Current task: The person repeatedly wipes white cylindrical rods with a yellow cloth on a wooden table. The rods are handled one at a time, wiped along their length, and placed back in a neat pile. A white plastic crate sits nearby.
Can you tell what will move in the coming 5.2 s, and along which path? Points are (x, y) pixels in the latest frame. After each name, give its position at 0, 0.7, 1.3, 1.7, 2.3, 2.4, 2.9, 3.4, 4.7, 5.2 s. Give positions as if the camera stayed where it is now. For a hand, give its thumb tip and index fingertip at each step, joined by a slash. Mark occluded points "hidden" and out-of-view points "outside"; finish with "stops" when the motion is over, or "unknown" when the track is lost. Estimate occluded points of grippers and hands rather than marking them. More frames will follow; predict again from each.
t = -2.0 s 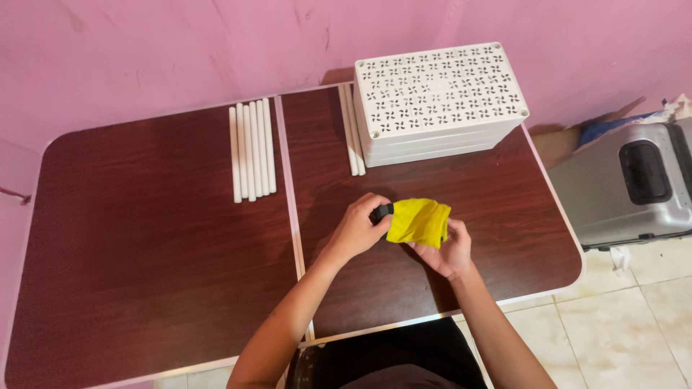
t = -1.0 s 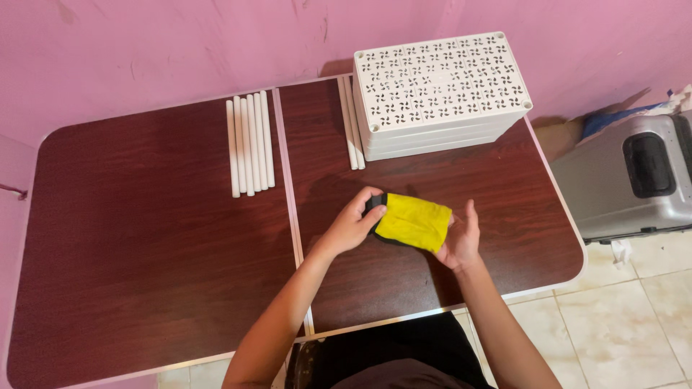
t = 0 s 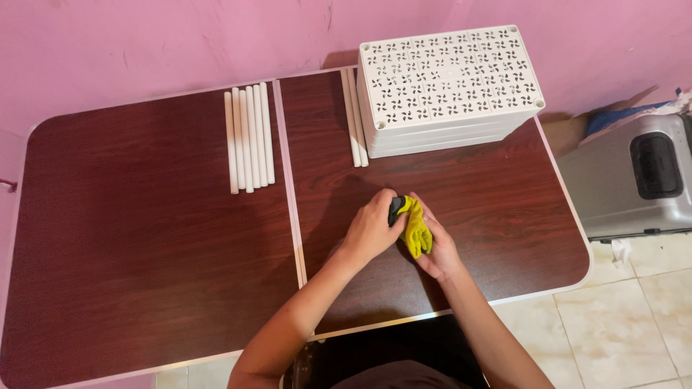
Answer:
yellow cloth with black edge: (412, 225) (433, 215) (437, 216) (448, 216) (424, 261) (415, 270) (434, 295) (456, 319) (426, 297) (463, 280)
white cylindrical rod: (350, 119) (347, 114) (332, 118) (319, 136) (385, 260) (422, 279) (454, 306) (439, 339) (421, 320) (431, 312)
left hand: (405, 215)/(393, 198) (374, 170)/(360, 150) (346, 167)/(343, 149) (311, 176)/(308, 159) (354, 264)/(353, 261) (381, 277)/(374, 273) (412, 300)/(397, 297) (393, 329)/(379, 324) (384, 312)/(376, 306) (408, 315)/(395, 314)
right hand: (426, 215)/(410, 198) (458, 208)/(437, 200) (463, 219)/(436, 199) (478, 211)/(450, 197) (418, 284)/(423, 241) (409, 295)/(407, 255) (434, 306)/(423, 281) (448, 333)/(437, 296) (429, 307)/(416, 283) (465, 286)/(453, 281)

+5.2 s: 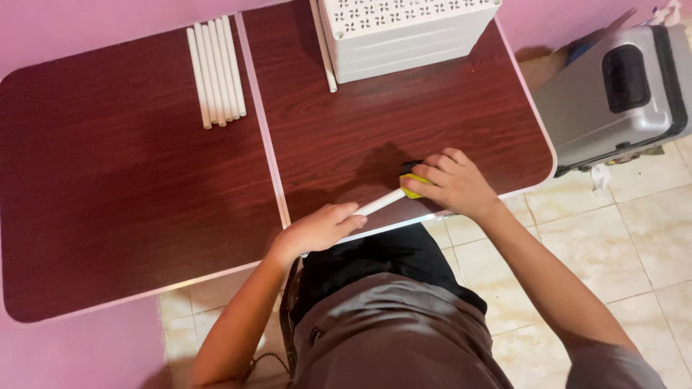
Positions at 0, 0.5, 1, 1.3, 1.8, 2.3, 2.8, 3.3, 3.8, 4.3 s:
yellow cloth with black edge: (414, 182) (413, 206) (368, 186) (390, 160) (416, 175) (446, 166) (459, 136) (437, 145) (378, 193) (402, 187)
white cylindrical rod: (381, 202) (380, 205) (372, 186) (362, 181) (356, 173) (377, 176) (362, 165) (358, 189) (371, 193) (378, 197)
left hand: (367, 218)/(357, 223) (353, 219)/(342, 213) (349, 205)/(348, 217) (333, 204)/(332, 218) (324, 185)/(329, 166) (338, 195)/(348, 188) (321, 196)/(337, 202) (333, 198)/(327, 204) (363, 197)/(355, 209) (356, 206)/(355, 218)
right hand: (418, 188)/(405, 182) (406, 217)/(394, 192) (375, 187)/(359, 183) (393, 166)/(383, 159) (406, 177)/(401, 162) (440, 166)/(434, 145) (491, 122)/(463, 111) (454, 140)/(443, 115) (372, 203)/(371, 181) (402, 204)/(388, 171)

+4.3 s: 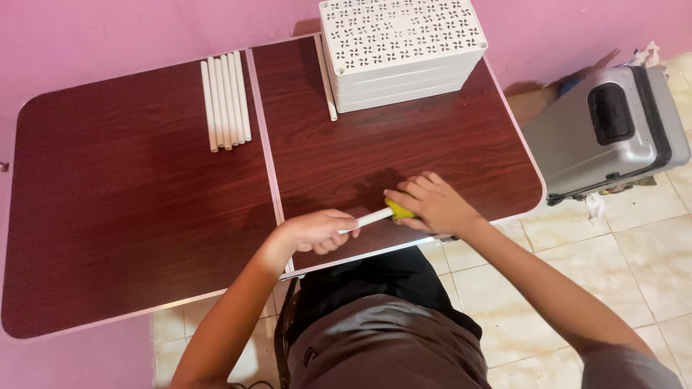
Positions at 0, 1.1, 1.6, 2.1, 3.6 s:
yellow cloth with black edge: (400, 207) (396, 208) (387, 226) (371, 228) (466, 176)
white cylindrical rod: (377, 216) (368, 219) (359, 224) (368, 221) (417, 157)
left hand: (356, 224)/(354, 236) (346, 233)/(344, 244) (335, 235)/(324, 237) (355, 231)/(346, 232) (384, 204)/(387, 215)
right hand: (400, 223)/(387, 192) (399, 217)/(392, 195) (373, 236)/(380, 217) (360, 235)/(368, 216) (498, 169)/(462, 158)

